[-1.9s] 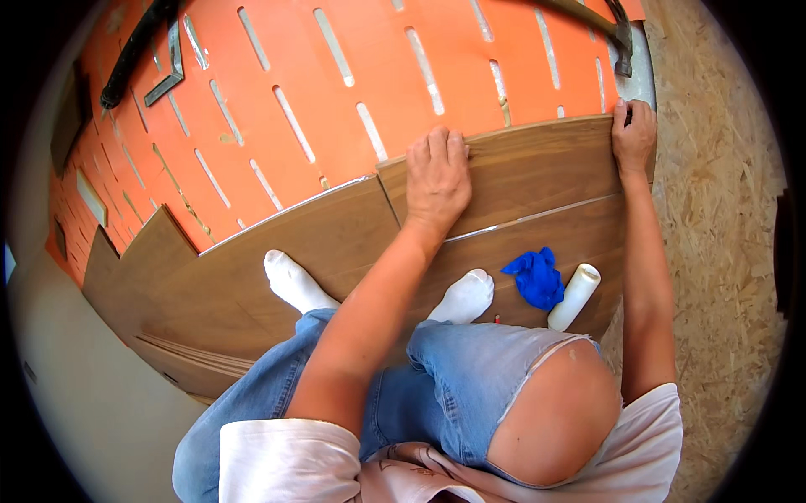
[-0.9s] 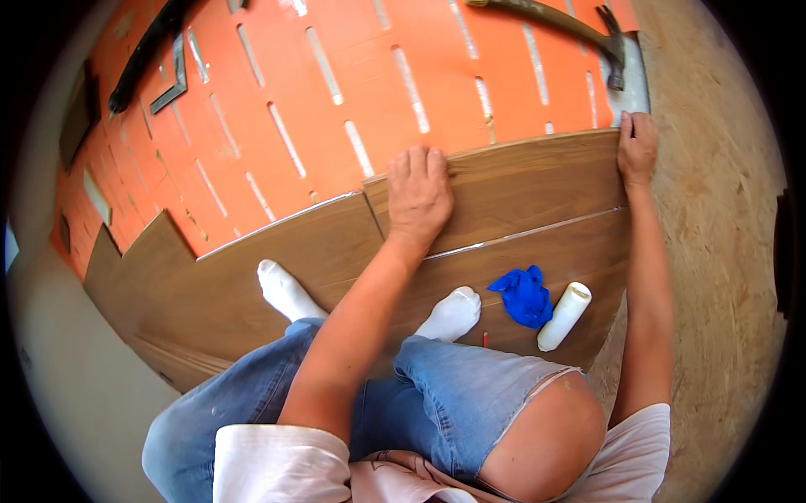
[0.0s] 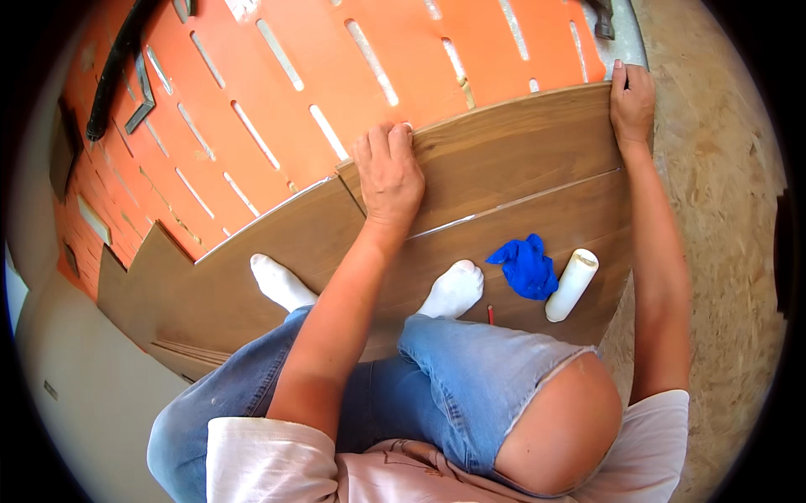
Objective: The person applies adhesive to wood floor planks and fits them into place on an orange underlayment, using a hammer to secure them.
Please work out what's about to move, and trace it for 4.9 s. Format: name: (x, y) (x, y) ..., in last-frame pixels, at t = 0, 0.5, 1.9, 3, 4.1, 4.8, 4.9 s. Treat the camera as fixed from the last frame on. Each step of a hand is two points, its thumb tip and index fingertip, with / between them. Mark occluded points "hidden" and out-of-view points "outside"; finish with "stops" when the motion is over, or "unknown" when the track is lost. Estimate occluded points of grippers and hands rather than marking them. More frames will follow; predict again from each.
brown wood floor plank: (494, 157) (507, 132) (482, 136) (496, 141) (475, 114) stops
claw hammer: (602, 15) (602, 15) (602, 15) hidden outside (492, 16) (491, 23)
left hand: (406, 133)/(406, 128) (380, 155)/(367, 136) (362, 161)/(357, 137) (378, 144)/(376, 139) outside (442, 23)/(435, 5) (443, 32)/(431, 14)
right hand: (615, 60)/(619, 69) (433, 129)/(442, 117) (627, 81)/(632, 74) (629, 68)/(627, 65) (564, 163)/(584, 147) stops

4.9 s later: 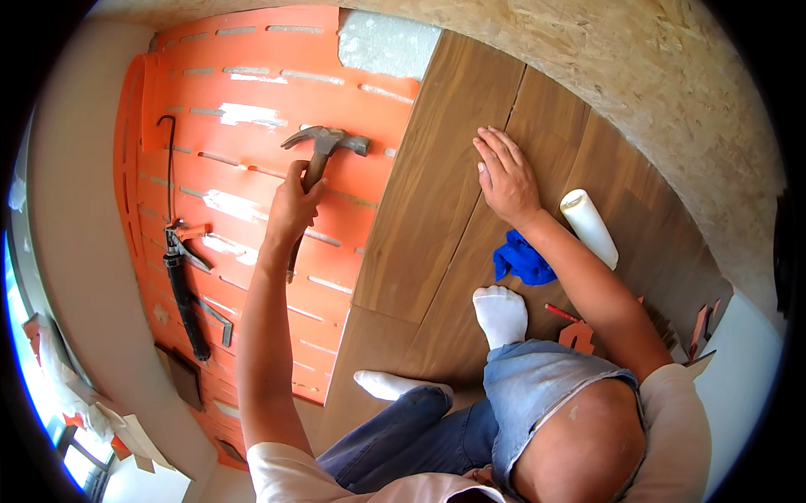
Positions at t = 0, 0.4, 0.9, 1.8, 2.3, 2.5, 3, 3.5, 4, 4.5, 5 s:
claw hammer: (311, 180) (315, 186) (330, 183) (327, 180) (303, 198) (289, 218) (318, 252) (317, 259) (310, 269) (292, 307) (288, 319)
left hand: (327, 182)/(315, 176) (333, 184)/(319, 189) (339, 174)/(325, 179) (342, 178)/(329, 184) (319, 189)/(310, 195) (303, 213)/(294, 215) (330, 250)/(317, 247) (329, 255)/(318, 256) (323, 266)/(310, 264) (304, 306)/(294, 304) (299, 315)/(291, 313)
right hand: (484, 163)/(479, 140) (484, 167)/(479, 143) (478, 164)/(474, 140) (486, 168)/(483, 146) (496, 161)/(488, 142) (498, 159)/(490, 141) (498, 153)/(488, 136) (497, 154)/(489, 138) (498, 152)/(489, 136) (500, 148)/(489, 134) (502, 146)/(492, 131)

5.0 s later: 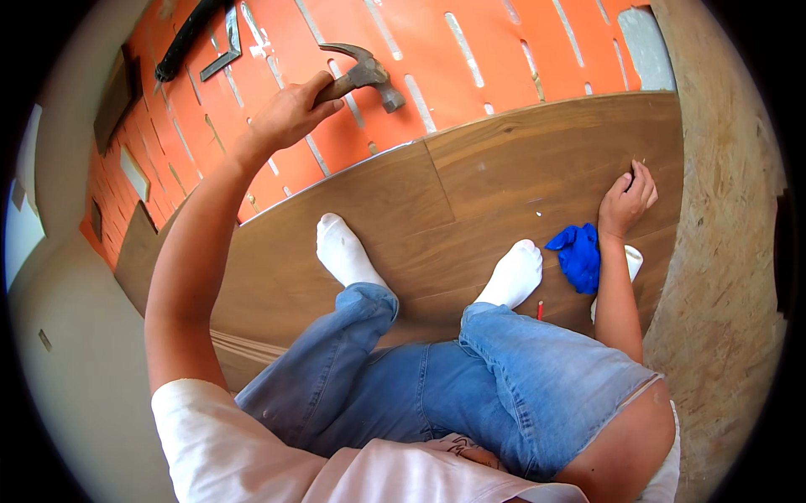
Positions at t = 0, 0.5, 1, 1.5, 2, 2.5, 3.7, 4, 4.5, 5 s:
claw hammer: (325, 94) (356, 114) (356, 79) (347, 29) (340, 31) (338, 32) (335, 34) (337, 35) (323, 34) (330, 35)
blue cloth: (578, 255) (578, 255) (578, 255) (580, 249) (660, 150) (573, 218) (442, 254) (660, 168) (536, 198) (655, 192)
left hand: (342, 102)/(328, 94) (363, 124)/(354, 112) (361, 87)/(351, 78) (356, 32)/(346, 28) (351, 35)/(341, 23) (350, 35)/(342, 19) (351, 37)/(343, 20) (351, 38)/(346, 19) (336, 40)/(332, 15) (342, 39)/(335, 21)
right hand: (629, 174)/(634, 160) (630, 174)/(636, 160) (621, 185)/(626, 171) (576, 269)/(593, 243) (643, 172)/(650, 143) (588, 222)/(574, 210) (450, 265)/(428, 255) (631, 196)/(637, 168) (520, 221)/(515, 208) (632, 214)/(642, 191)

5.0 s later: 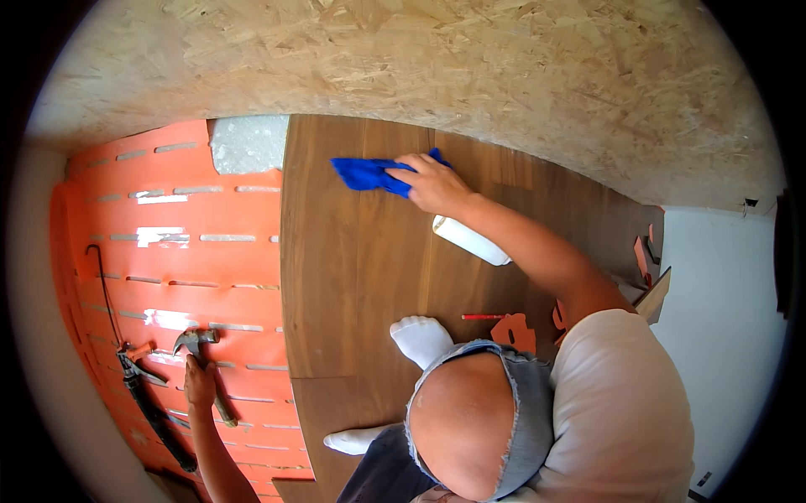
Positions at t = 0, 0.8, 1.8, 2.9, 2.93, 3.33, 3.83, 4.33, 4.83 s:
claw hammer: (204, 368) (199, 378) (202, 380) (200, 368) (204, 367) (207, 362) (208, 352) (202, 364) (207, 362)
blue cloth: (384, 174) (519, 241) (519, 241) (519, 241) (519, 241) (519, 241) (519, 241) (544, 225) (355, 328)
left hand: (210, 364)/(195, 359) (209, 372)/(194, 366) (210, 376)/(193, 366) (211, 368)/(193, 351) (211, 366)/(193, 352) (215, 356)/(197, 349) (214, 346)/(198, 343) (199, 365)/(187, 362) (365, 418)/(358, 413)
right hand: (413, 188)/(392, 173) (346, 144)/(318, 126) (328, 169)/(294, 153) (384, 301)/(341, 298) (386, 305)/(343, 302) (378, 376)/(338, 367) (389, 345)/(368, 337) (556, 231)/(554, 208) (381, 322)/(344, 324)

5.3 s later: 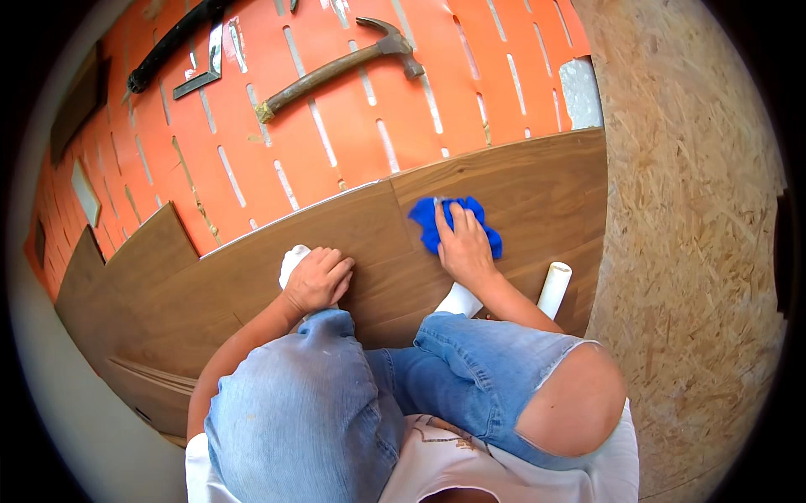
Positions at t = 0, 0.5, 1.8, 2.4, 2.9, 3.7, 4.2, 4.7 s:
blue cloth: (453, 225) (444, 209) (605, 173) (584, 153) (562, 161) (578, 156) (578, 187) (591, 143)
left hand: (344, 275)/(350, 264) (344, 275)/(349, 265) (346, 270)/(351, 262) (335, 275)/(342, 265) (332, 275)/(340, 265) stops
right hand: (444, 240)/(439, 206) (443, 220)/(436, 189) (588, 170)/(597, 153) (568, 155)/(573, 139) (558, 162)/(564, 145) (578, 161)/(591, 143) (552, 199)/(571, 172) (580, 148)/(593, 134)

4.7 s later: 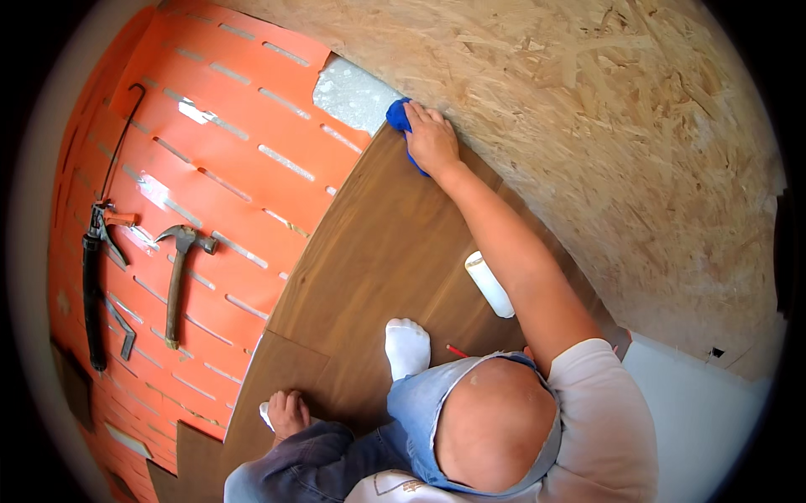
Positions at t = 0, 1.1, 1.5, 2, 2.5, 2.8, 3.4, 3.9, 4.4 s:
blue cloth: (405, 126) (385, 170) (415, 149) (427, 155) (395, 196) (403, 179) (408, 150) (446, 174) (435, 183)
right hand: (410, 132)/(411, 106) (397, 169)/(384, 146) (419, 154)/(402, 131) (425, 158)/(416, 136) (407, 181)/(397, 157) (408, 176)/(398, 153) (407, 147)/(394, 126) (445, 171)/(437, 147) (437, 180)/(429, 156)

